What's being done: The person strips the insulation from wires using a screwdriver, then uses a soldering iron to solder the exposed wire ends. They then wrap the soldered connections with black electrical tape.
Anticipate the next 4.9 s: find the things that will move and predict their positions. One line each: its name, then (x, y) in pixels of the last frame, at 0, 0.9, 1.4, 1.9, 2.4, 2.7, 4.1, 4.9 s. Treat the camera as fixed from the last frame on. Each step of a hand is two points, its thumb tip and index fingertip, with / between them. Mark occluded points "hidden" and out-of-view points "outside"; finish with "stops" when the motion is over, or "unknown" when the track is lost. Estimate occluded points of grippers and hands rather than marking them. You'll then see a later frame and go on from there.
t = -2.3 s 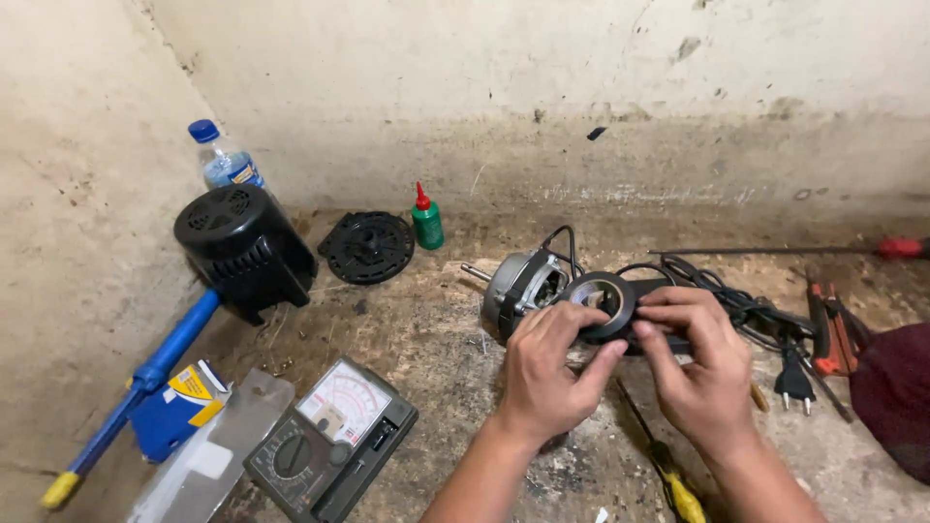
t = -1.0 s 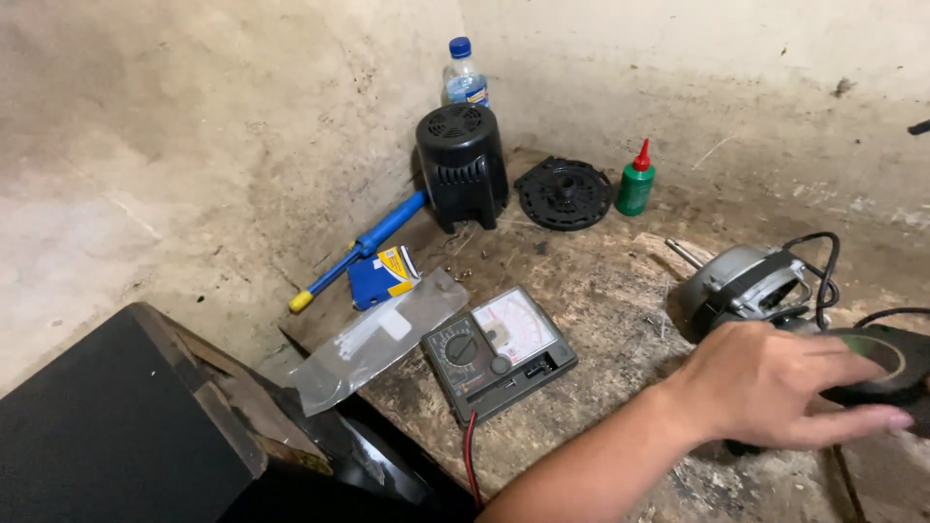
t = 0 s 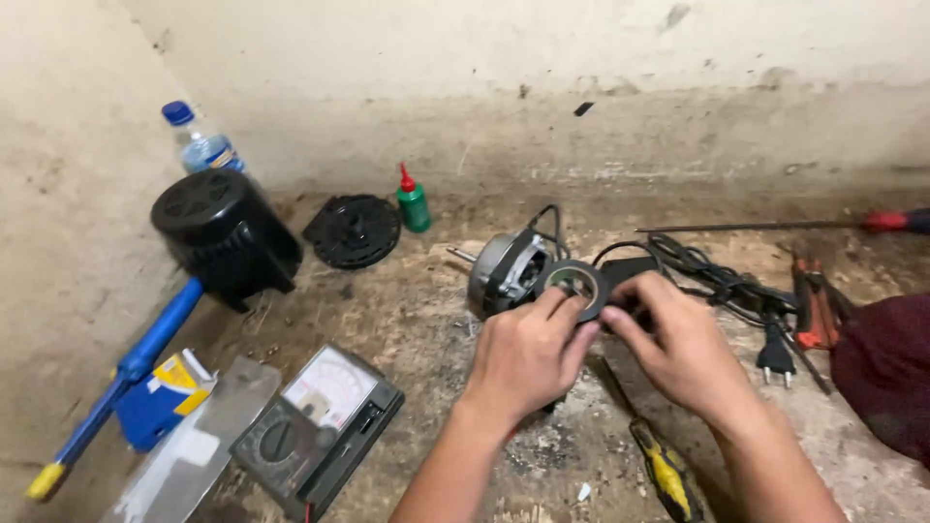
roll of black electrical tape: (571, 289) (572, 339) (527, 364) (70, 369) (124, 419) stops
strip of black electrical tape: hidden hidden hidden hidden (680, 310) (606, 328) (573, 324) (537, 315)
left hand: (591, 330)/(589, 305) (589, 343)/(585, 354) (461, 387)/(480, 427) (98, 363)/(93, 380) (234, 338)/(226, 344) (531, 354)/(529, 367) (521, 329)/(523, 339) (517, 348)/(515, 336)

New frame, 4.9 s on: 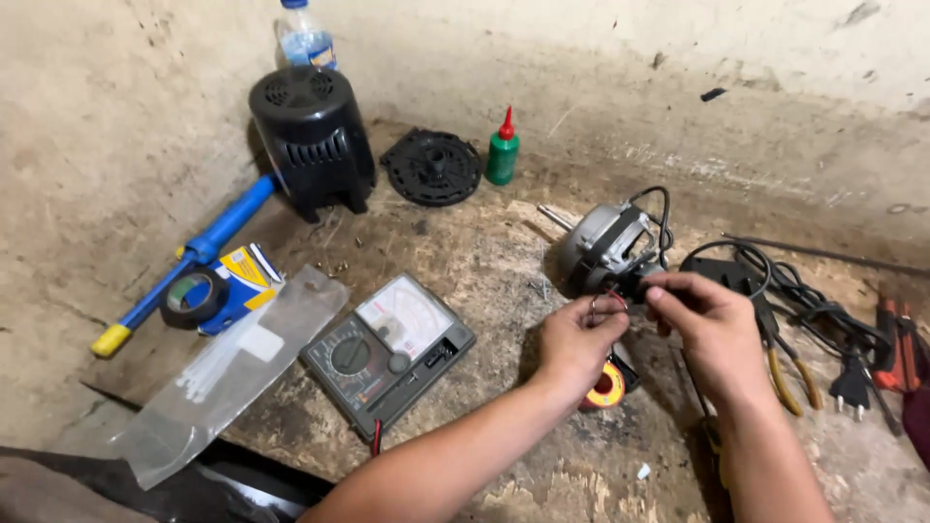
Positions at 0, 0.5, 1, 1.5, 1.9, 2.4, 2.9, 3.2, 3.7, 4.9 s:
strip of black electrical tape: (654, 291) (651, 306) (651, 307) (648, 302) (644, 299) (650, 285) (642, 299) (643, 303) stops
right hand: (647, 292)/(644, 282) (656, 309)/(664, 278) (647, 312)/(649, 282) (653, 306)/(657, 281) (647, 306)/(657, 281) (653, 301)/(664, 278) (648, 306)/(651, 290) (644, 307)/(646, 293) (648, 304)/(647, 291) (646, 311)/(646, 310)

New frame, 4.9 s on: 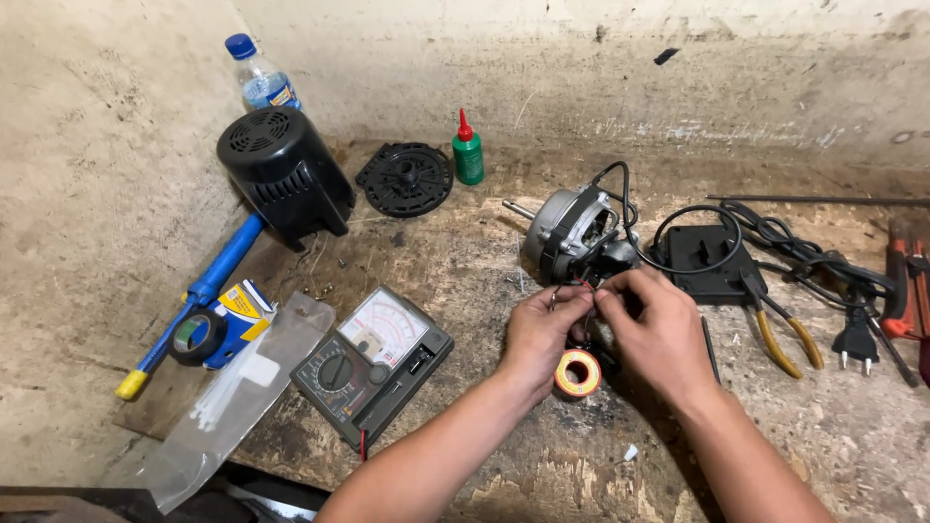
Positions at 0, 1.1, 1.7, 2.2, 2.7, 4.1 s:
left hand: (593, 298)/(592, 289) (590, 295)/(588, 302) (571, 284)/(594, 298) (578, 283)/(594, 295) (590, 296)/(592, 297) (589, 290)/(583, 289)
right hand: (602, 296)/(604, 295) (590, 315)/(585, 292) (603, 290)/(600, 287) (607, 285)/(605, 282) (599, 289)/(599, 289) (598, 305)/(599, 295)

